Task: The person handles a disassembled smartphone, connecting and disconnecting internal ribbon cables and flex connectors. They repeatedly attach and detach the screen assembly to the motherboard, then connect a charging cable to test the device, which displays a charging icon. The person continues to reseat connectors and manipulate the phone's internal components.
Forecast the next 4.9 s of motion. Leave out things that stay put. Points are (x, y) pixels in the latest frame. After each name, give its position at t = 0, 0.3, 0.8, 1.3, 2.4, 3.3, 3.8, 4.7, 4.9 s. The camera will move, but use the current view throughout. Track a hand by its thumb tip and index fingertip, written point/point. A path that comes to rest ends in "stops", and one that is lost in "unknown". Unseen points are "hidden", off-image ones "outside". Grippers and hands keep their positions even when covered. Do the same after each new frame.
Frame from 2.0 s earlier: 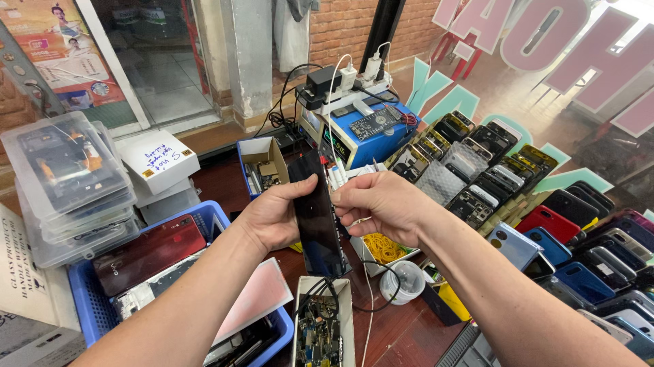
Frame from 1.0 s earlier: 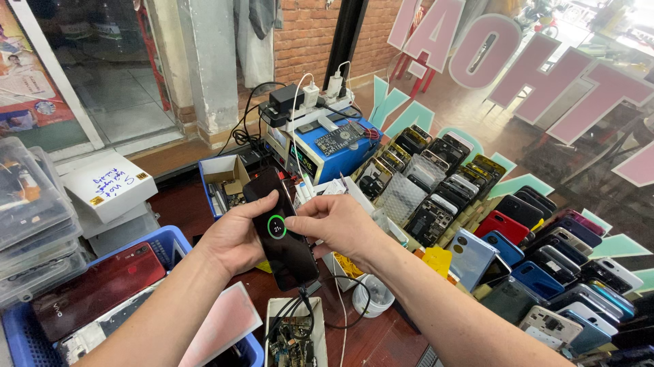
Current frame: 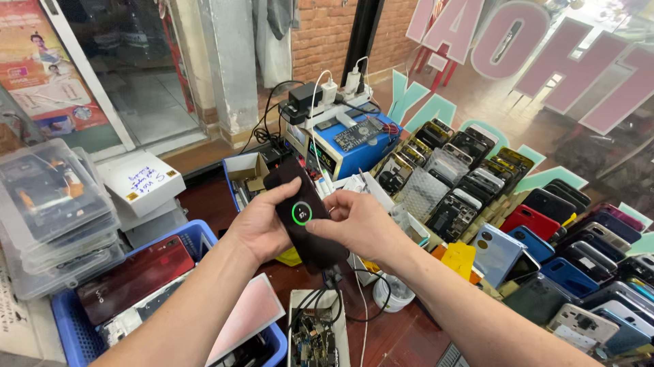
right hand: (312, 228)/(318, 219) (325, 220)/(323, 211) (326, 218)/(324, 209) (317, 225)/(316, 218) (314, 202)/(310, 206) stops

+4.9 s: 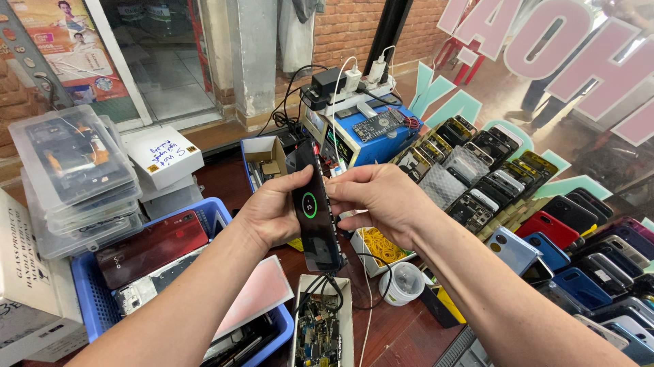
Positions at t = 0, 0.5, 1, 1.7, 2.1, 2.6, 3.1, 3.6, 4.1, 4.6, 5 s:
right hand: (332, 187)/(327, 191) (331, 188)/(326, 190) (331, 188)/(328, 192) (331, 188)/(326, 192) (331, 188)/(327, 191) (330, 189)/(326, 192) (331, 189)/(326, 192) (333, 189)/(327, 192) (332, 190)/(326, 193) (334, 192)/(327, 195) (349, 193)/(345, 196)

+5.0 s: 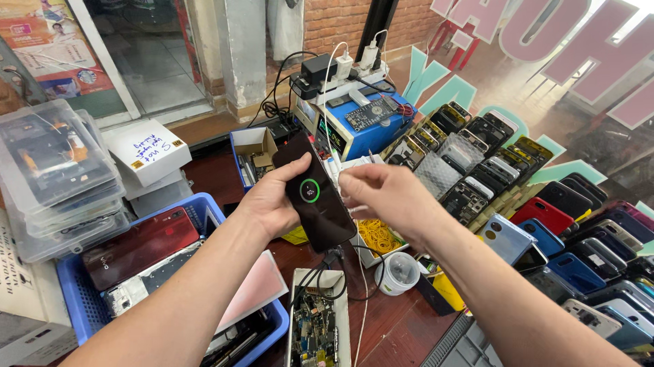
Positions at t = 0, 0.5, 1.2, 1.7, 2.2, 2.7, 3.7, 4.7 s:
disassembled black smartphone: (314, 193) (349, 180) (349, 208) (353, 210) (387, 227) (454, 250) (575, 344) (569, 355)
black charging cable: (323, 268) (339, 267) (384, 324) stops
left hand: (307, 154)/(319, 158) (336, 155)/(347, 167) (361, 210)/(374, 196) (365, 214)/(374, 204) (391, 229)/(402, 223) (447, 215)/(476, 233) (561, 283)/(606, 314) (552, 287)/(594, 318)
right hand: (344, 182)/(340, 185) (363, 214)/(367, 186) (376, 260)/(393, 245) (400, 284)/(394, 285) (418, 245)/(407, 237) (486, 274)/(483, 255) (629, 342)/(628, 294) (630, 360)/(646, 321)

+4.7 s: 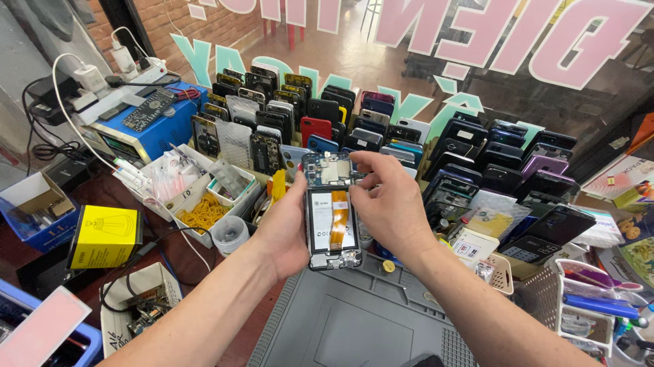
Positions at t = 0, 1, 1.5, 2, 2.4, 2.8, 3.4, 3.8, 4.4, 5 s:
disassembled black smartphone: (331, 211) (319, 203) (320, 190) (326, 191) (328, 192) (329, 193) (332, 195) (323, 191) (312, 206) (318, 209)
left hand: (301, 170)/(342, 176) (303, 162)/(330, 185) (293, 160)/(342, 184) (314, 157)/(323, 159) (313, 164)/(327, 163) (315, 166)/(318, 162) (310, 164)/(331, 169) (307, 167)/(328, 176) (303, 162)/(341, 181) (289, 154)/(350, 177)
right hand: (357, 190)/(355, 159) (324, 213)/(325, 196) (333, 199)/(331, 178) (338, 196)/(335, 176) (347, 195)/(345, 168) (350, 197)/(350, 168) (355, 197)/(356, 170) (331, 191)/(330, 173) (346, 190)/(347, 171) (342, 194)/(336, 157)

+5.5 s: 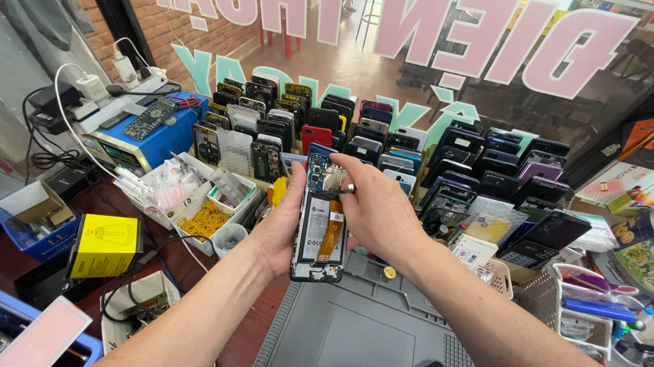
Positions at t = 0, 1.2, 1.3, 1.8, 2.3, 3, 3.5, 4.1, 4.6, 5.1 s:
left hand: (293, 162)/(352, 181) (294, 165)/(353, 185) (296, 165)/(355, 185) (296, 165)/(354, 183) (295, 163)/(349, 182) (306, 174)/(351, 194) (312, 177)/(352, 197) (304, 174)/(324, 180) (341, 192)/(341, 194) (349, 213)/(349, 204)
right hand: (350, 198)/(333, 157) (346, 196)/(347, 159) (346, 194)/(348, 158) (344, 196)/(339, 155) (342, 199)/(334, 154) (337, 203)/(325, 169) (338, 213)/(322, 167) (339, 214)/(332, 206) (337, 213)/(323, 201) (349, 215)/(340, 190)

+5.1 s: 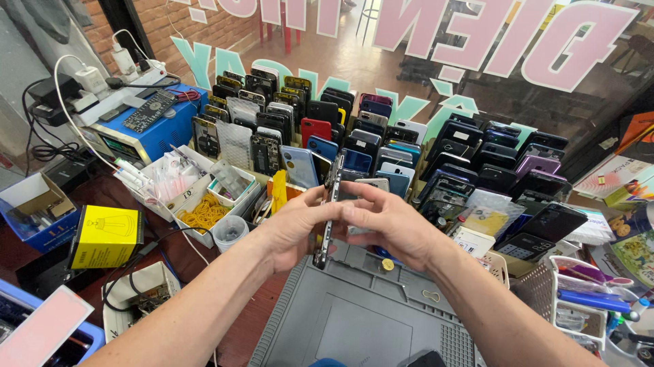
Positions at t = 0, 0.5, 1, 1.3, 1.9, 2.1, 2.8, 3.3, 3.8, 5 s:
disassembled black smartphone: (328, 212) (326, 215) (325, 218) (311, 210) (307, 207) (308, 208) (307, 211) (307, 211) (306, 217) (301, 223)
left hand: (345, 206)/(346, 197) (321, 187)/(348, 207) (332, 205)/(341, 209) (301, 184)/(334, 202) (287, 177)/(333, 200) (289, 176)/(335, 202) (295, 182)/(333, 204) (298, 183)/(330, 205) (301, 192)/(330, 211) (295, 193)/(324, 215)
right hand: (345, 208)/(337, 184) (343, 176)/(345, 150) (354, 170)/(350, 154) (341, 173)/(342, 155) (345, 158)/(340, 148) (346, 159)/(344, 153) (347, 165)/(349, 166) (344, 167)/(350, 151) (350, 177)/(343, 145) (349, 185)/(330, 151)

